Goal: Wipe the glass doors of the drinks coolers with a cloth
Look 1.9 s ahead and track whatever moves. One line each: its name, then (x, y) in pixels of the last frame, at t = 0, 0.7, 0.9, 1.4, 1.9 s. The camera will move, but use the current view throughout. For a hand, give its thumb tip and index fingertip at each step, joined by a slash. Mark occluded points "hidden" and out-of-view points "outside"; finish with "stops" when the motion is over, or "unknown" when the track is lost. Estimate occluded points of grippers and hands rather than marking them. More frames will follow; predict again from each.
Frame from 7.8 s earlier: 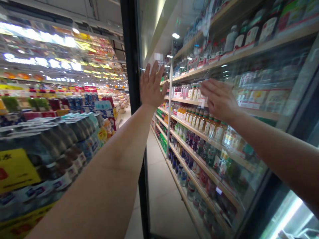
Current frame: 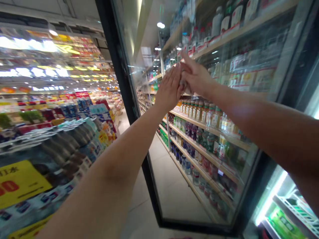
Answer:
small pale cloth: (185, 84) (176, 79) (190, 74) (161, 61) (184, 60)
black-framed glass cooler door: (202, 110) (198, 116) (197, 115) (197, 111) (200, 109)
left hand: (186, 86)/(187, 72) (178, 81)/(173, 66) (184, 78)/(187, 57) (162, 67)/(163, 53) (180, 69)/(184, 49)

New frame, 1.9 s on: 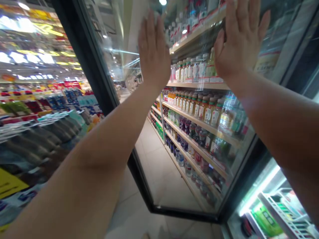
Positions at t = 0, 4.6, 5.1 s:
small pale cloth: (166, 39) (204, 63) hidden
black-framed glass cooler door: (187, 103) (176, 108) (179, 107)
left hand: (162, 51)/(164, 21) (195, 86)/(205, 69) (142, 51)/(134, 37)

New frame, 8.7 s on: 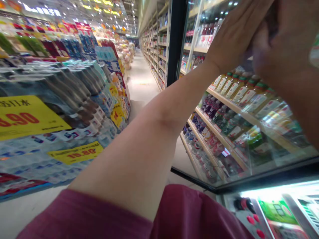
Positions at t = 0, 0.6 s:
small pale cloth: (252, 56) outside
black-framed glass cooler door: (232, 93) (262, 80)
left hand: (219, 76)/(202, 67) (236, 46)/(251, 10)
right hand: (257, 28)/outside outside

